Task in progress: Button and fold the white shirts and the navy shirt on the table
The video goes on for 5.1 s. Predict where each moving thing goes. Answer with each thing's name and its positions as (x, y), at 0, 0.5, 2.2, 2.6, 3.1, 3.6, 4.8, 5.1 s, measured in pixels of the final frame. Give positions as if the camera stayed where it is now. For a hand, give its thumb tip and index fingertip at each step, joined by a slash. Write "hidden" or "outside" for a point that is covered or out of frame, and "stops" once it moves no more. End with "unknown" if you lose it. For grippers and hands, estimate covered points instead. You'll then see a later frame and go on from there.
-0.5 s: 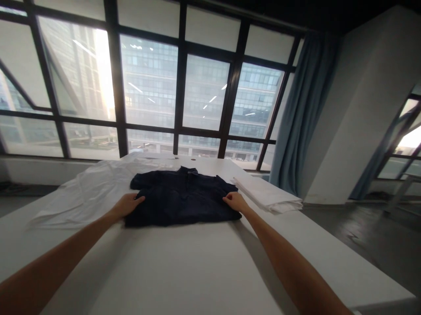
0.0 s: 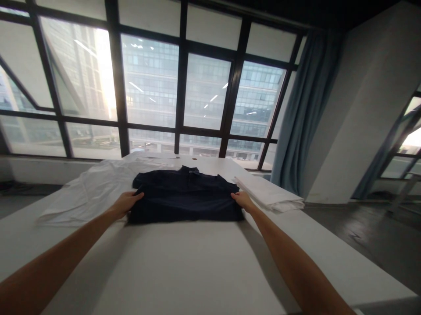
navy short-sleeved shirt: (185, 197) (188, 198) (190, 232) (191, 233) (192, 232) (187, 227) (191, 218) (191, 218)
left hand: (148, 196)/(144, 198) (130, 182)/(140, 193) (124, 226)/(143, 214) (139, 197)/(145, 199) (151, 245)/(162, 223) (185, 188)/(183, 185) (193, 187)/(191, 194) (192, 187)/(190, 193)
right hand: (230, 194)/(233, 201) (252, 178)/(243, 195) (233, 216)/(234, 210) (230, 208)/(235, 206) (228, 221)/(223, 210) (189, 189)/(194, 191) (194, 188)/(193, 190) (193, 189)/(192, 190)

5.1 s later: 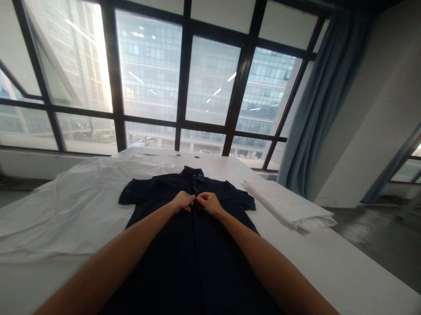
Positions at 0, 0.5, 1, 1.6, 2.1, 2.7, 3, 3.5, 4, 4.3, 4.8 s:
navy short-sleeved shirt: (194, 238) (194, 239) (194, 239) (194, 239) (192, 234) (193, 225) (192, 224) (192, 228) stops
left hand: (195, 195)/(193, 204) (195, 196)/(193, 203) (194, 198)/(193, 204) (194, 198)/(193, 199) (189, 190)/(189, 193) (194, 183)/(190, 181) (194, 176)/(192, 180) (192, 175)/(191, 181) (193, 180)/(194, 183) stops
right hand: (196, 198)/(196, 200) (198, 200)/(196, 200) (197, 199)/(196, 204) (198, 198)/(200, 204) (202, 188)/(199, 190) (194, 182)/(197, 182) (198, 177)/(197, 178) (198, 181)/(198, 182) stops

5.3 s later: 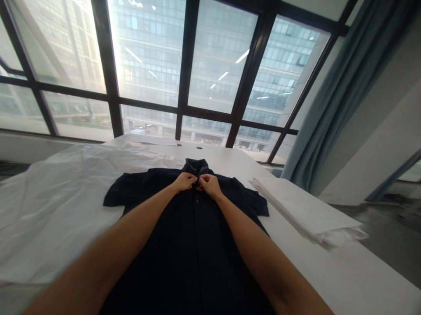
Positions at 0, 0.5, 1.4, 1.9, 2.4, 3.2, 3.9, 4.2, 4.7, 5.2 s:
navy short-sleeved shirt: (195, 234) (196, 234) (193, 231) (194, 233) (194, 232) (195, 228) (195, 238) (195, 244) (193, 243) (193, 230)
left hand: (197, 179)/(196, 183) (196, 177)/(196, 183) (193, 167)/(190, 170) (187, 169)/(188, 170) (187, 165)/(186, 167) (181, 163)/(180, 165) (150, 177)/(144, 178) (135, 181)/(127, 180) (141, 180)/(139, 173) (164, 188)/(164, 180)
right hand: (199, 179)/(199, 180) (198, 179)/(198, 180) (204, 176)/(203, 177) (207, 166)/(214, 159) (209, 165)/(209, 163) (209, 173)/(209, 165) (253, 193)/(254, 194) (259, 204)/(262, 201) (237, 190)/(236, 182) unknown

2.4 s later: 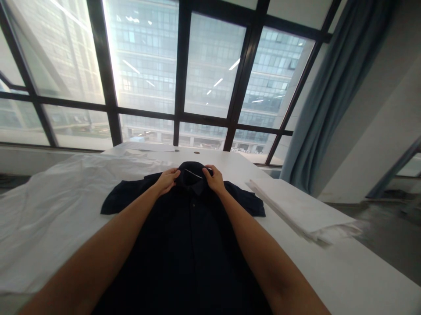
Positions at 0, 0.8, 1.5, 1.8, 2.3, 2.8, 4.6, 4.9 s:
navy short-sleeved shirt: (191, 236) (192, 232) (193, 243) (193, 249) (191, 249) (191, 235) (192, 241) (195, 244)
left hand: (182, 170)/(182, 172) (177, 168)/(176, 171) (147, 183)/(141, 185) (133, 188)/(125, 188) (138, 186)/(136, 180) (161, 193)/(162, 186) unknown
right hand: (204, 169)/(204, 168) (205, 177)/(204, 170) (249, 195)/(250, 195) (255, 206)/(258, 202) (232, 192)/(231, 185) unknown

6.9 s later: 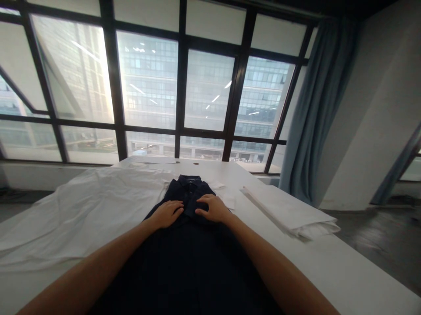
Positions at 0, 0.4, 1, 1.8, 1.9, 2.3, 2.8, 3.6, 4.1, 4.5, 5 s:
navy short-sleeved shirt: (191, 247) (190, 248) (189, 233) (188, 249) (187, 259) (187, 260) (195, 266) (199, 273) (189, 273) (189, 274) (190, 264)
left hand: (184, 209)/(186, 205) (189, 216)/(191, 207) (176, 184)/(173, 188) (166, 201)/(163, 195) (157, 211)/(154, 202) (132, 246)/(120, 253) (135, 258)/(143, 240) outside/(187, 271) outside/(187, 303) outside (179, 293)/(187, 257)
right hand: (195, 213)/(195, 204) (198, 210)/(202, 200) (206, 186)/(206, 187) (213, 205)/(215, 198) (219, 216)/(220, 207) (241, 238)/(248, 235) (245, 243)/(246, 242) (233, 252)/(223, 240) (196, 281)/(204, 288) (206, 281)/(199, 270) (198, 278)/(197, 243)

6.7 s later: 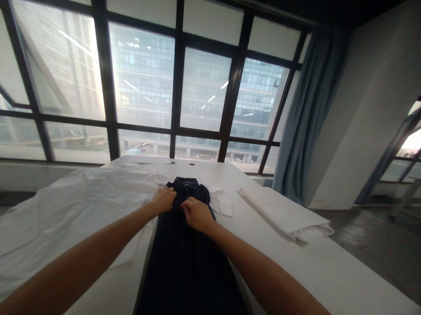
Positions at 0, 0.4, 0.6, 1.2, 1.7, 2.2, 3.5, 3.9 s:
navy short-sleeved shirt: (189, 247) (187, 250) (189, 247) (188, 243) (188, 239) (186, 251) (190, 221) (183, 223)
left hand: (174, 203)/(175, 200) (186, 221)/(180, 207) (200, 234)/(200, 216) (170, 192)/(171, 195) (171, 183)/(170, 183) unknown
right hand: (187, 209)/(182, 208) (204, 210)/(201, 206) (201, 210)/(197, 199) (206, 190)/(207, 187) (206, 185)/(204, 184) (206, 196)/(202, 191) (222, 213)/(220, 214) (200, 196)/(205, 199)

